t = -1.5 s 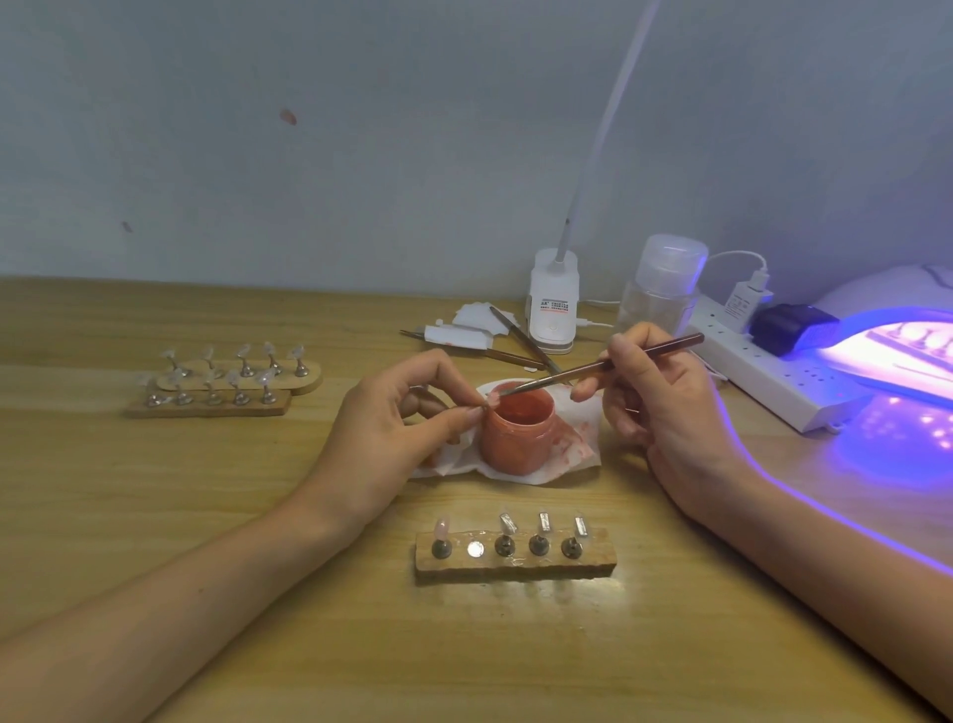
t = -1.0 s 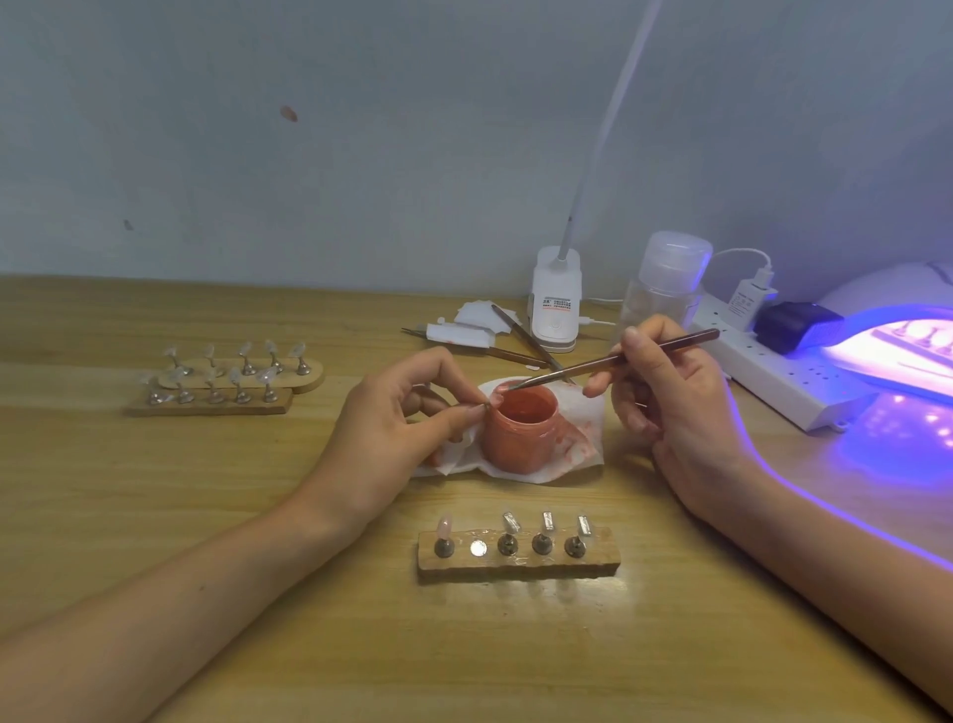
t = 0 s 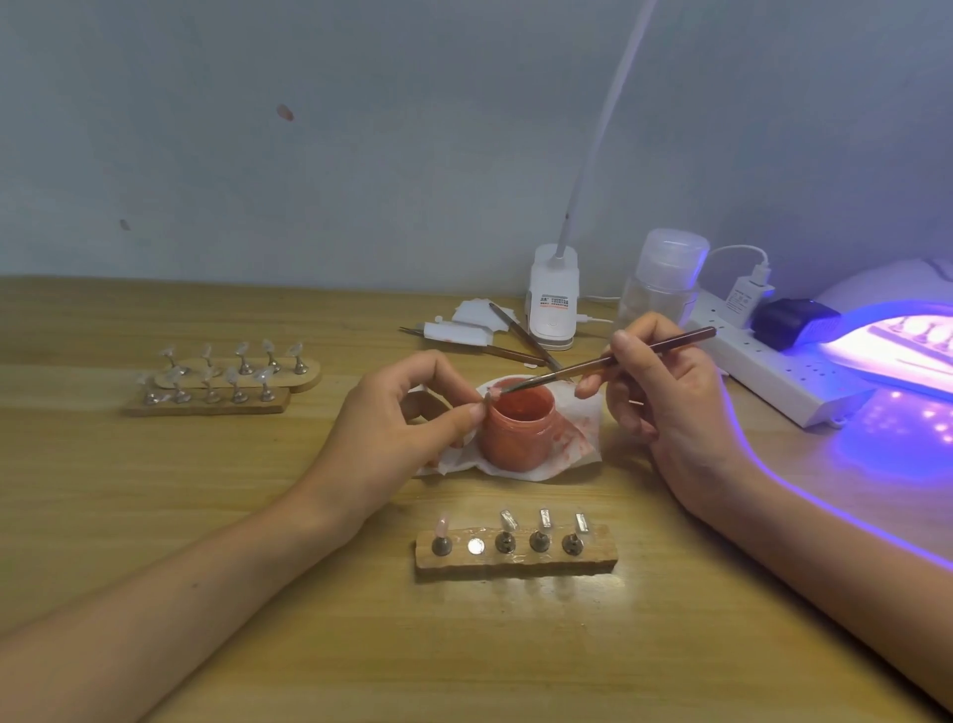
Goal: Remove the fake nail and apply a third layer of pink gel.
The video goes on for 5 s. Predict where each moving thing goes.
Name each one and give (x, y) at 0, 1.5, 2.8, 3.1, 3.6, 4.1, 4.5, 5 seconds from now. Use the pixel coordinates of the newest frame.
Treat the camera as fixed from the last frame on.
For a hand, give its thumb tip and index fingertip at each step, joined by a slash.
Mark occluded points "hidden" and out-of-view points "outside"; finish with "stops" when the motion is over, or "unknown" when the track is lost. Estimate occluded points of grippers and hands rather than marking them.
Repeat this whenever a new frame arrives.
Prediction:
brown-handled nail brush: (606, 361) (651, 359) (607, 361) (603, 367) (621, 366) (668, 352) (690, 356) (662, 366)
fake nail on small metal holder: (490, 397) (489, 397) (488, 397) (488, 397) (489, 397) (489, 399) (490, 404) (455, 394)
left hand: (484, 410)/(475, 412) (485, 413)/(476, 412) (483, 414)/(478, 409) (485, 414)/(480, 411) (485, 415)/(480, 410) (483, 417)/(478, 412) (485, 419)/(480, 410) (461, 398)/(466, 394)
right hand: (616, 324)/(622, 352) (658, 325)/(674, 354) (627, 325)/(633, 357) (623, 329)/(625, 363) (635, 324)/(649, 359) (683, 321)/(688, 348) (701, 339)/(705, 329) (672, 341)/(684, 342)

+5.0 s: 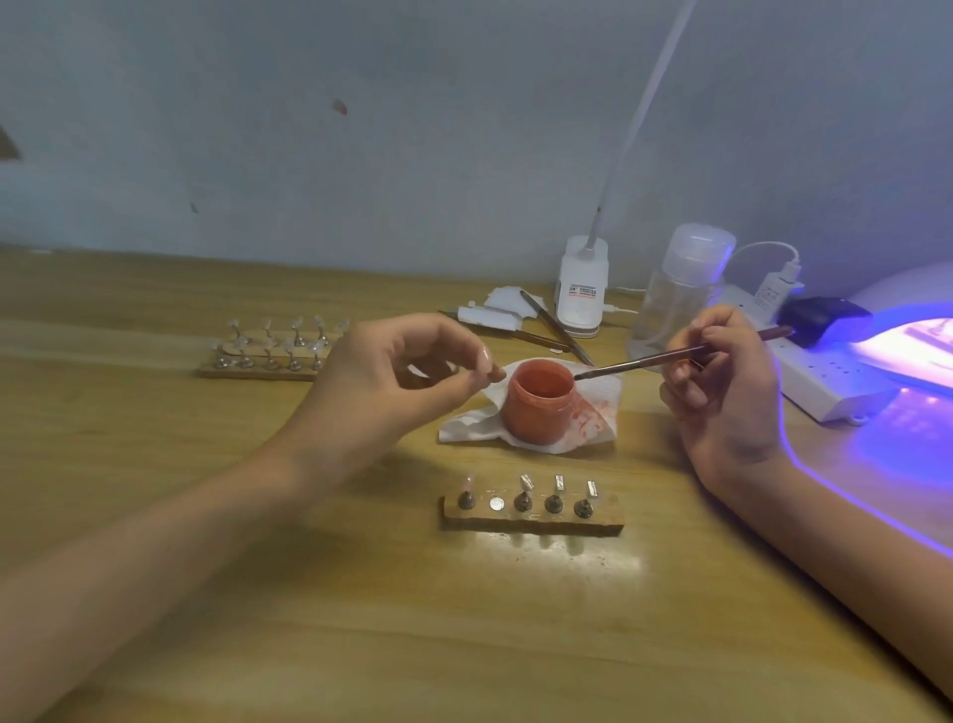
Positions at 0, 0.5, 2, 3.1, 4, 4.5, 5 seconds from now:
brown-handled nail brush: (679, 355) (671, 355) (666, 355) (614, 339) (635, 347) stops
fake nail on small metal holder: (485, 367) (503, 491) (491, 488) stops
fake nail on small metal holder: (524, 495) (524, 495) (518, 491) (495, 313) (513, 375) stops
left hand: (490, 372)/(494, 369) (508, 500)/(507, 492) (513, 501)/(509, 482) (507, 328)/(498, 316) (507, 383)/(503, 373) stops
right hand: (691, 332)/(700, 333) (685, 327)/(687, 333) (680, 325)/(680, 334) (600, 308)/(618, 333) (654, 314)/(662, 341) (643, 310)/(658, 339) (646, 318)/(654, 341)

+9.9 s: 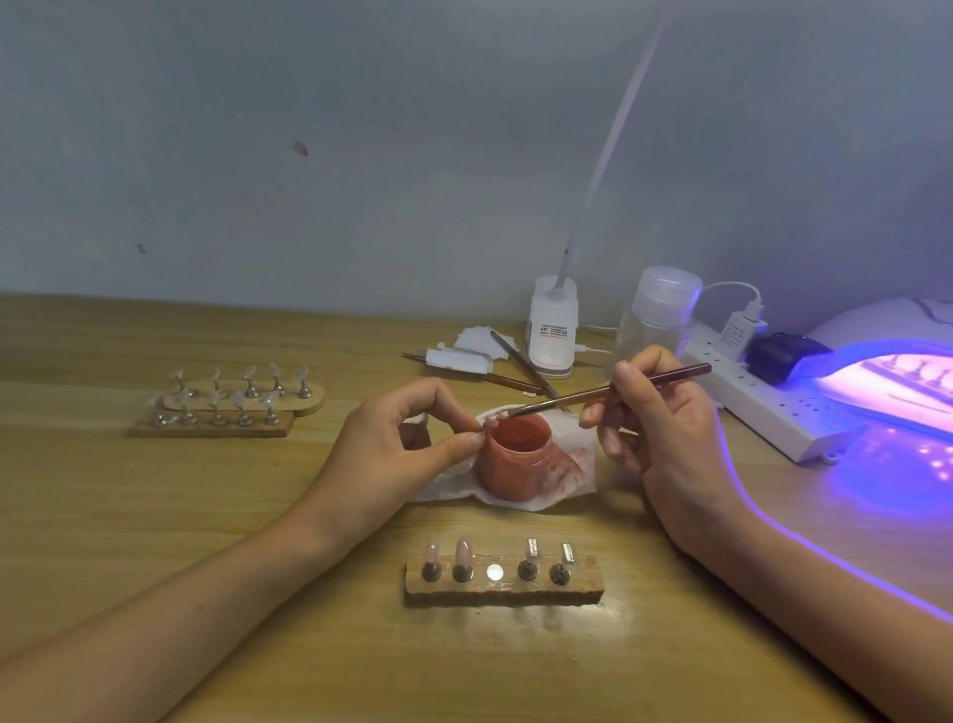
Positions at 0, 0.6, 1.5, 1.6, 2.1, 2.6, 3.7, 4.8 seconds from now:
right hand: (619, 355)/(630, 386) (617, 353)/(627, 385) (624, 357)/(619, 382) (621, 360)/(618, 383) (617, 363)/(609, 383) (625, 358)/(614, 379) stops

